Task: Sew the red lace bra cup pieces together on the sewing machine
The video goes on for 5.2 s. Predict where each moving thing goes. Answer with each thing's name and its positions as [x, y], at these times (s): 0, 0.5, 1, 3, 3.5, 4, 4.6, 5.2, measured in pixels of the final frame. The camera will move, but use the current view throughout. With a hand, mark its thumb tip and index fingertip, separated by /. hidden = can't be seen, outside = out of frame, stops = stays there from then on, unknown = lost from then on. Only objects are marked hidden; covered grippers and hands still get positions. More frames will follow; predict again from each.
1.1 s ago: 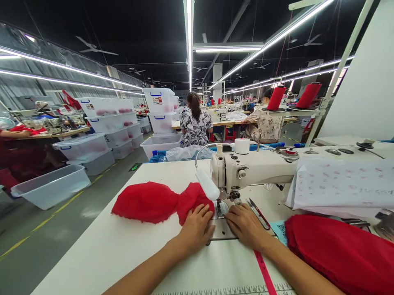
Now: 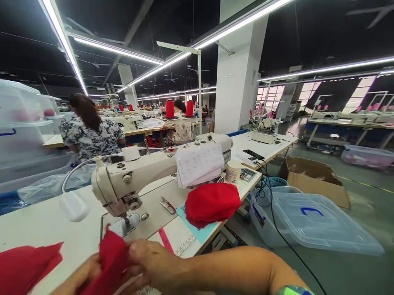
red lace bra cup piece: [113, 262] [180, 246] [206, 216] [219, 206] stops
red lace bra cup piece: [25, 266] [25, 266] hidden outside hidden hidden outside outside
right hand: [124, 254]/[104, 274] [198, 249]/[180, 259] [237, 190]/[224, 197] unknown

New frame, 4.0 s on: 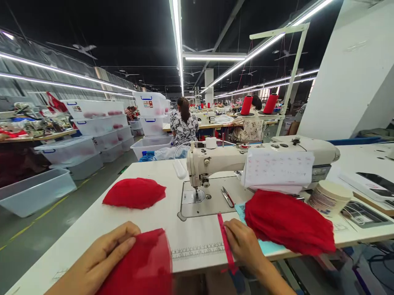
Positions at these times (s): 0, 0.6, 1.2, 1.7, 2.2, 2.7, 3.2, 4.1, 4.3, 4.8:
red lace bra cup piece: [140, 266] [158, 288] outside [172, 254] [168, 224] [172, 216] [174, 201] [171, 200] [170, 198] [167, 205]
left hand: [139, 235]/[137, 247] [168, 230]/[166, 238] [189, 268]/[185, 248] [179, 208]/[178, 212] [188, 200]/[186, 195] [190, 196]/[185, 194] [194, 189]/[192, 189] [191, 186]/[190, 183] [181, 198]/[183, 194] [195, 223]/[197, 210]
right hand: [226, 226]/[220, 230] [200, 225]/[196, 211] [196, 245]/[202, 256] [202, 228]/[199, 219] [195, 225]/[187, 222] [202, 228]/[198, 231] [199, 220]/[194, 219] [197, 219]/[192, 216] [198, 219]/[192, 216] [200, 215]/[194, 216]

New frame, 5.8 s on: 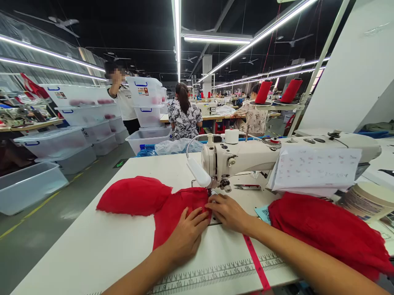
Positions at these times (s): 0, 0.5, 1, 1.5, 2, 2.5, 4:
red lace bra cup piece: [181, 218] [181, 217] [182, 217] [182, 216] [183, 216] [183, 214] [190, 221]
left hand: [196, 232]/[212, 221] [197, 231]/[212, 222] [198, 232]/[215, 222] [195, 236]/[215, 225] [197, 237]/[215, 227] [207, 232]/[216, 219] [167, 214]/[167, 212]
right hand: [215, 209]/[206, 209] [220, 214]/[211, 216] [221, 215]/[212, 218] [220, 212]/[211, 213] [220, 211]/[213, 215] [218, 209]/[213, 210] [221, 217]/[211, 221]

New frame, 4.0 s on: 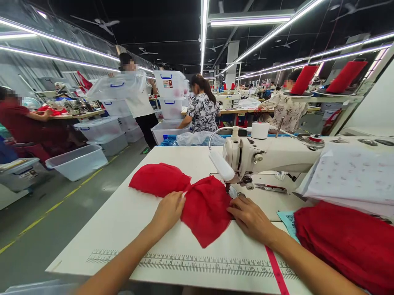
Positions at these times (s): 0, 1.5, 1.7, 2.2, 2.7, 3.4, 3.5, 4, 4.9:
red lace bra cup piece: [206, 210] [208, 218] [204, 219] [204, 215] [192, 232] [195, 236] [197, 237] [198, 237] [200, 211]
left hand: [185, 199]/[186, 198] [200, 202]/[203, 192] [220, 209]/[221, 194] [224, 211]/[224, 193] [212, 245]/[225, 219] [200, 204]/[194, 204] [201, 204]/[195, 206] [219, 212]/[220, 205] [227, 210]/[227, 193]
right hand: [237, 211]/[227, 213] [239, 204]/[233, 207] [238, 206]/[232, 208] [239, 206]/[233, 208] [240, 206]/[233, 207] [221, 257]/[214, 238] [234, 255]/[226, 238] [238, 216]/[230, 216] [238, 206]/[235, 209]

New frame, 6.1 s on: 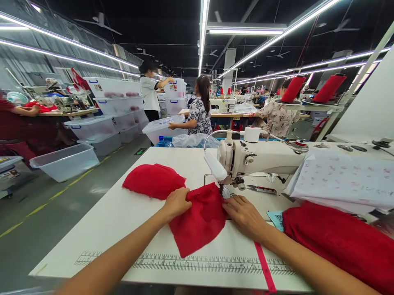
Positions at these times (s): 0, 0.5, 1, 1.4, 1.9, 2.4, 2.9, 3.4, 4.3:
red lace bra cup piece: [197, 218] [200, 221] [203, 219] [201, 217] [197, 214] [191, 206] [194, 202] [197, 200] [198, 201]
left hand: [188, 202]/[187, 201] [201, 201]/[199, 204] [200, 197]/[195, 201] [201, 196]/[192, 198] [193, 191]/[192, 184] [215, 223]/[223, 218] [221, 217]/[223, 206] [222, 213]/[221, 199] [218, 231]/[223, 212]
right hand: [232, 208]/[222, 209] [198, 237]/[195, 220] [233, 231]/[225, 233] [232, 213]/[224, 213] [229, 216]/[219, 212] [228, 218]/[218, 211] [229, 204]/[219, 200] [234, 206]/[226, 204] [228, 204]/[222, 205]

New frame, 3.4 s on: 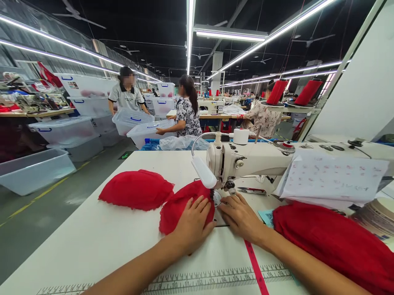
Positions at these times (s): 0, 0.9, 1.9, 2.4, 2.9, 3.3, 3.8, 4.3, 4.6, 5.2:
red lace bra cup piece: [187, 210] [187, 211] [193, 205] [193, 201] [191, 193] [190, 193] [191, 188] [189, 209] [190, 210] [187, 208]
left hand: [214, 222]/[212, 206] [209, 243]/[215, 220] [203, 243]/[208, 221] [214, 238]/[214, 218] [216, 219]/[212, 204] [211, 217]/[211, 204] [200, 206]/[198, 197] [210, 246]/[206, 218] [213, 250]/[210, 223] [201, 241]/[207, 219]

